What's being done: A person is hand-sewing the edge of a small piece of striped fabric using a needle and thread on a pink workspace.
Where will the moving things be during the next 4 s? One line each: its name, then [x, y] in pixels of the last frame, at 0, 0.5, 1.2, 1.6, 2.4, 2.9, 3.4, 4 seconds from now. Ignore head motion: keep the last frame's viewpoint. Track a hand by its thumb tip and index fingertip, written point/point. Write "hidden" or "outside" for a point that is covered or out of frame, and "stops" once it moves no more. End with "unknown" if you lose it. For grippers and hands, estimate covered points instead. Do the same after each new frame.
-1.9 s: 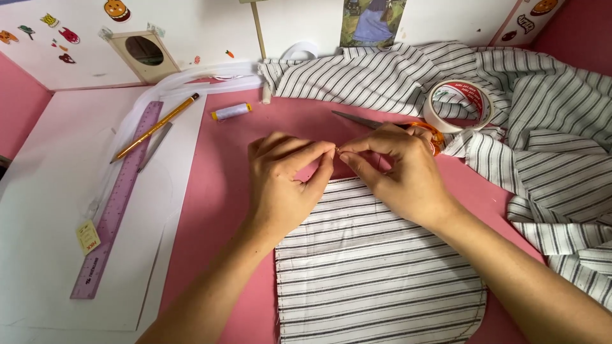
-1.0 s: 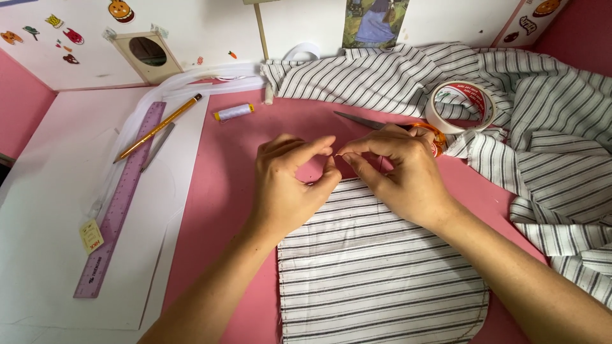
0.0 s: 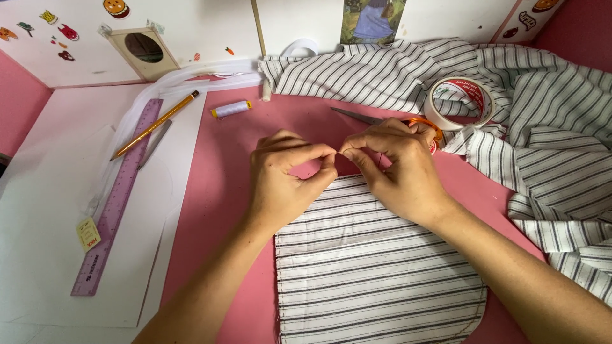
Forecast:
orange-handled scissors: [390, 124] [390, 124] [390, 124] [390, 124] [403, 95] [347, 158] stops
sewing needle with thread: [338, 153] [344, 143] [348, 152] [334, 153] [323, 149] [312, 140] stops
left hand: [328, 156]/[333, 159] [316, 151]/[320, 124] [345, 152]/[346, 146] [332, 155]/[333, 143] [320, 148]/[325, 142] [309, 141]/[318, 141] [310, 141]/[317, 147] [307, 138]/[313, 153]
right hand: [349, 151]/[343, 153] [361, 141]/[354, 142] [351, 161]/[345, 154] [433, 91]/[424, 94] [420, 116]/[420, 90] [360, 189]/[354, 170] [353, 195]/[358, 165] [351, 188]/[349, 166]

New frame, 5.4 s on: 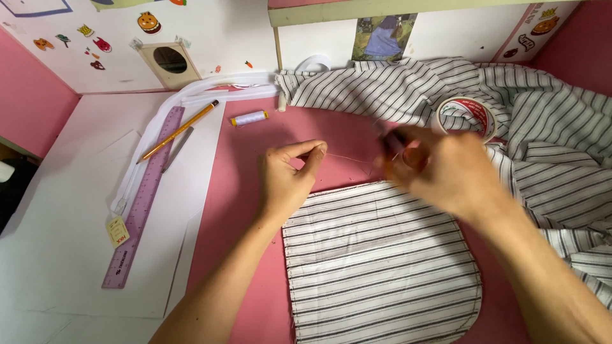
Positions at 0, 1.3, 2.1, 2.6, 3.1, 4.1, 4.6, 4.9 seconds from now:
orange-handled scissors: [394, 146] [403, 131] [403, 131] [403, 131] [403, 131] [425, 149] [428, 159] [428, 145]
orange thread spool: [413, 160] [402, 165] [419, 165] [404, 159] [378, 163] [335, 154] stops
sewing needle with thread: [325, 149] [310, 134] [237, 121] [249, 146] [266, 182] stops
left hand: [321, 149]/[325, 143] [297, 128]/[306, 127] [229, 112]/[238, 117] [190, 118]/[200, 123] [377, 169]/[360, 119] [300, 150]/[303, 145] [292, 149]/[292, 150] [274, 126]/[276, 123]
right hand: [390, 160]/[380, 140] [380, 182]/[371, 164] [400, 158]/[406, 141] [397, 160]/[404, 129] [364, 179]/[373, 136] [419, 155]/[425, 140] [436, 174]/[431, 155] [421, 147]/[446, 151]

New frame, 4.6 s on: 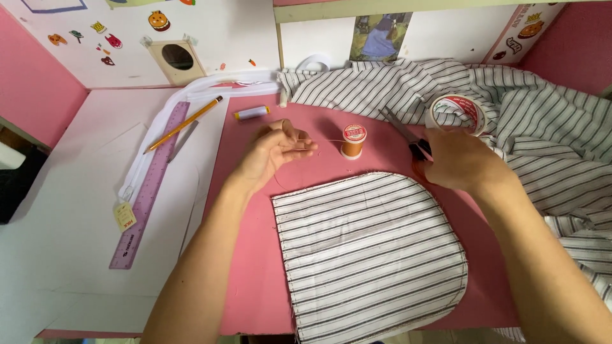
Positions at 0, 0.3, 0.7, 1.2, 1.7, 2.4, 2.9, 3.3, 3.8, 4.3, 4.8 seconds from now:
orange-handled scissors: [417, 145] [417, 132] [403, 126] [358, 196] [352, 193] [402, 158] [421, 159] stops
orange thread spool: [353, 141] [353, 141] [353, 141] [353, 141] [353, 141] [353, 141] [353, 141] [333, 140] [338, 107] stops
sewing needle with thread: [268, 165] [268, 165] [268, 165] [268, 165] [268, 165] [268, 165] [268, 165] [268, 165] [304, 151] [352, 149] [351, 162]
left hand: [291, 139]/[292, 140] [275, 117]/[277, 115] [281, 119]/[281, 128] [287, 124]/[285, 128] [284, 122]/[281, 126] [298, 124]/[300, 126] [271, 129]/[270, 110] [251, 160]/[254, 159] [308, 152]/[309, 138] [326, 128]/[331, 123] [353, 166]/[360, 163]
right hand: [427, 165]/[422, 148] [412, 140]/[436, 145] [422, 148]/[400, 131] [360, 205]/[354, 205] [352, 194]/[353, 209] [411, 177]/[410, 145] [393, 136]/[399, 123] [341, 148]/[321, 124] [313, 146]/[309, 141] [357, 157]/[350, 157] [352, 156]/[350, 155]

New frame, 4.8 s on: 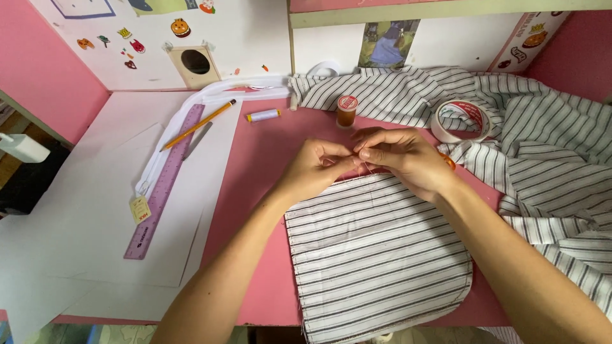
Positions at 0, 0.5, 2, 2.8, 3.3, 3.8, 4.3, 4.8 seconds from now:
small striped fabric piece: [379, 252] [379, 252] [379, 252] [379, 252] [384, 257] [375, 238] [372, 239] [368, 238]
sewing needle with thread: [360, 158] [376, 133] [439, 98] [470, 85] [549, 54] [361, 156] [354, 160] [357, 166]
left hand: [361, 163]/[368, 161] [346, 153]/[351, 147] [268, 179]/[259, 174] [255, 230]/[255, 223] [330, 203]/[326, 197] [342, 165]/[341, 146] [339, 167]/[334, 155] [340, 164]/[348, 170]
right hand: [360, 153]/[358, 152] [388, 122]/[381, 125] [444, 95]/[441, 93] [474, 85]/[473, 83] [556, 49]/[546, 56] [366, 159]/[363, 152] [360, 165]/[359, 164] [374, 170]/[371, 166]

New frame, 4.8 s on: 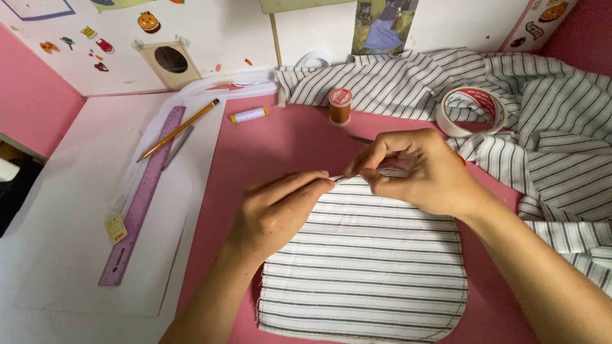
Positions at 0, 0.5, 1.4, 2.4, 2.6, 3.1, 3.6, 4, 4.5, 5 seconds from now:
small striped fabric piece: [363, 258] [361, 265] [361, 272] [371, 284] [370, 283] [371, 282] [371, 281] [370, 283] [364, 282] [364, 280]
sewing needle with thread: [348, 176] [349, 187] [350, 192] [353, 193] [351, 193] [350, 193] [350, 184] [349, 187] [346, 183] [348, 181]
left hand: [325, 178]/[334, 186] [330, 190]/[332, 194] [335, 193]/[336, 196] [346, 200]/[348, 195] [343, 199]/[348, 192] [344, 195]/[346, 192] [341, 196]/[346, 190] [348, 197]/[351, 190] [350, 191]/[326, 208] [345, 191]/[319, 208]
right hand: [366, 182]/[362, 179] [366, 193]/[361, 194] [367, 202]/[361, 196] [352, 188]/[347, 196] [351, 191]/[346, 196] [355, 194]/[341, 190] [346, 172]/[345, 174] [348, 185]/[349, 188] [344, 177]/[343, 191] [345, 173]/[352, 189]

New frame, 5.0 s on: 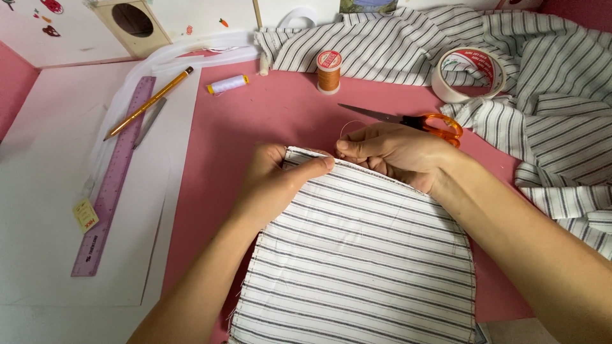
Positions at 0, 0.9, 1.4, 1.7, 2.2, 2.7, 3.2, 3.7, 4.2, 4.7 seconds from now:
small striped fabric piece: [356, 256] [359, 248] [357, 250] [356, 251] [358, 256] [364, 260] [365, 254] [366, 246] [370, 235] [363, 219]
sewing needle with thread: [338, 153] [346, 160] [344, 161] [343, 163] [341, 167] [339, 167] [337, 156] [323, 150] [317, 143] [338, 128]
left hand: [335, 163]/[307, 183] [336, 170]/[334, 170] [336, 166]/[331, 170] [336, 169]/[333, 172] [335, 172]/[335, 172] [337, 166]/[335, 167] [328, 161]/[331, 153] [318, 154]/[317, 154] [315, 138]/[315, 134] [305, 131]/[265, 157]
right hand: [335, 144]/[342, 161] [354, 147]/[350, 146] [349, 157]/[346, 151] [349, 154]/[347, 154] [349, 166]/[342, 161] [341, 165]/[338, 169] [332, 144]/[335, 157] [343, 125]/[332, 125] [319, 145]/[352, 104] [345, 128]/[351, 127]

